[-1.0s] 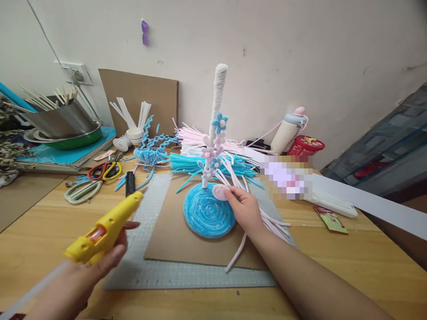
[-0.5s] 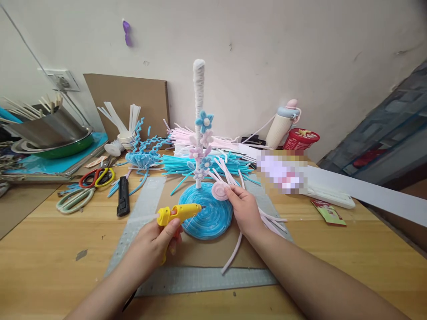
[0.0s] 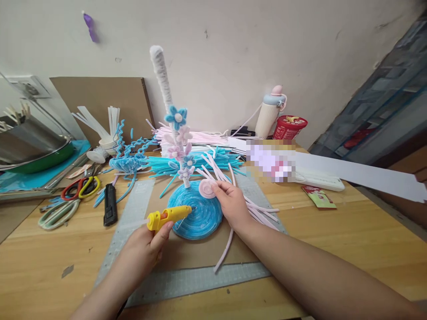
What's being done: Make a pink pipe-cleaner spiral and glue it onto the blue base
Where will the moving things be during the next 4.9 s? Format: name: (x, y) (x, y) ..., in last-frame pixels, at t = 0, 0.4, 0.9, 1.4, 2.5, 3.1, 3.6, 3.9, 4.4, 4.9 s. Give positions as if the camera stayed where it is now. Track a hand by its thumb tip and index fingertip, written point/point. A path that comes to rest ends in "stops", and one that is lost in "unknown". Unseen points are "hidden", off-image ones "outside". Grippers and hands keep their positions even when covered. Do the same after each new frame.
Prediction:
yellow hot glue gun: (164, 218) (167, 214) (161, 217) (158, 221) (171, 221) (166, 221) (164, 222) (162, 220) (162, 219) (153, 211)
left hand: (174, 222)/(164, 249) (177, 217)/(175, 239) (169, 222)/(157, 245) (168, 224)/(164, 242) (179, 226)/(175, 242) (176, 225)/(171, 240) (172, 229)/(164, 248) (173, 226)/(166, 244) (173, 225)/(168, 243) (166, 213)/(163, 236)

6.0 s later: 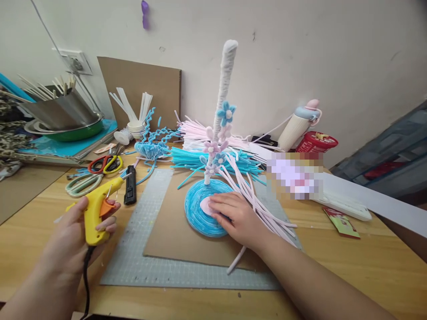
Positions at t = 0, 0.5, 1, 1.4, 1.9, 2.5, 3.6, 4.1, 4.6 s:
yellow hot glue gun: (97, 204) (119, 215) (117, 213) (111, 221) stops
left hand: (94, 201)/(111, 194) (123, 224)/(113, 217) (116, 220)/(108, 213) (195, 214)/(201, 210) (197, 211)/(202, 208) (198, 209)/(200, 207) (196, 214)/(204, 206) (192, 215)/(205, 211) (188, 223)/(206, 211)
right hand: (215, 214)/(207, 205) (213, 211)/(210, 194) (212, 213)/(208, 199) (212, 212)/(209, 198) (211, 211)/(208, 200) stops

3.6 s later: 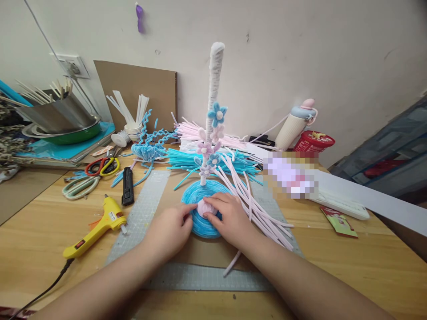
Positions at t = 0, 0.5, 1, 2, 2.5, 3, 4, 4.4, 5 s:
left hand: (191, 216)/(200, 207) (187, 217)/(200, 212) (183, 225)/(202, 212) (213, 232)/(220, 207) (210, 228)/(223, 209) (200, 214)/(209, 199) (175, 196)/(180, 186) (172, 194)/(177, 187) (178, 199)/(185, 192)
right hand: (205, 214)/(202, 202) (204, 214)/(202, 202) (204, 214)/(201, 203) (223, 197)/(216, 189) (223, 196)/(216, 188) (226, 194)/(218, 186) (202, 222)/(194, 205) (205, 219)/(195, 211) (202, 225)/(193, 207)

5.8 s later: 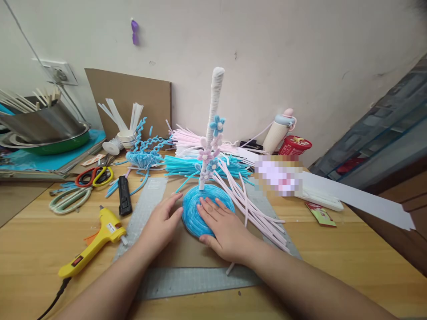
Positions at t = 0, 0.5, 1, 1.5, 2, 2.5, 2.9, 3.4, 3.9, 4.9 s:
long pale pink pipe cleaner: (232, 267) (232, 267) (232, 267) (232, 267) (232, 267) (232, 267) (232, 267) (232, 267) (249, 226) (245, 241)
left hand: (184, 209)/(185, 194) (195, 238)/(189, 192) (196, 223)/(198, 213) (193, 222)/(195, 219) (192, 223)/(199, 220) (197, 218)/(198, 208) (201, 219)/(204, 217) (201, 230)/(211, 214) (213, 236)/(220, 211) (111, 234)/(100, 220)
right hand: (201, 236)/(197, 207) (231, 193)/(225, 194) (217, 216)/(216, 193) (212, 221)/(210, 197) (209, 216)/(204, 208) (213, 212)/(210, 216) (217, 211)/(213, 213) (222, 204)/(213, 201) (235, 193)/(224, 183) (268, 190)/(266, 184)

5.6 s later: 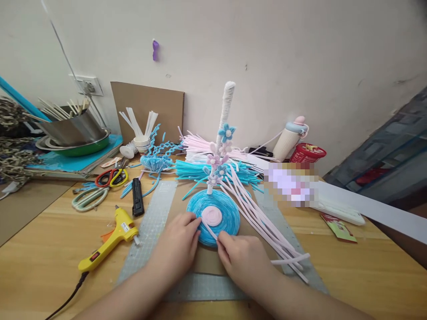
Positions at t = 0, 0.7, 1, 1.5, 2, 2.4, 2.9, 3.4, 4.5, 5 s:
long pale pink pipe cleaner: (272, 262) (273, 252) (278, 240) (250, 204) (235, 197) (228, 193) (220, 188) (236, 196) (224, 207) (226, 207)
right hand: (223, 242)/(225, 249) (224, 238)/(218, 238) (230, 226)/(229, 230) (230, 216)/(230, 224) (229, 214)/(226, 217) (224, 214)/(224, 211) (214, 218)/(217, 206) (240, 189)/(238, 188) (222, 221)/(216, 190) (224, 220)/(214, 196)

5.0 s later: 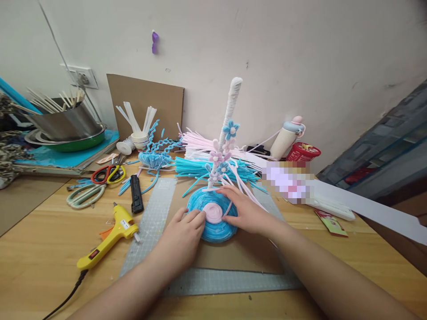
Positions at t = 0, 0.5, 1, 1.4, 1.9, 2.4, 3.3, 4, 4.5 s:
long pale pink pipe cleaner: (231, 203) (247, 209) (256, 253) (252, 269) (253, 227) (236, 217) (217, 194) (206, 204) (205, 203)
right hand: (225, 217)/(215, 193) (240, 192)/(243, 184) (247, 235)/(236, 223) (247, 263)/(226, 257) (244, 235)/(234, 237) (236, 219)/(234, 229) (221, 200)/(213, 198) (214, 207)/(205, 205) (221, 216)/(209, 203)

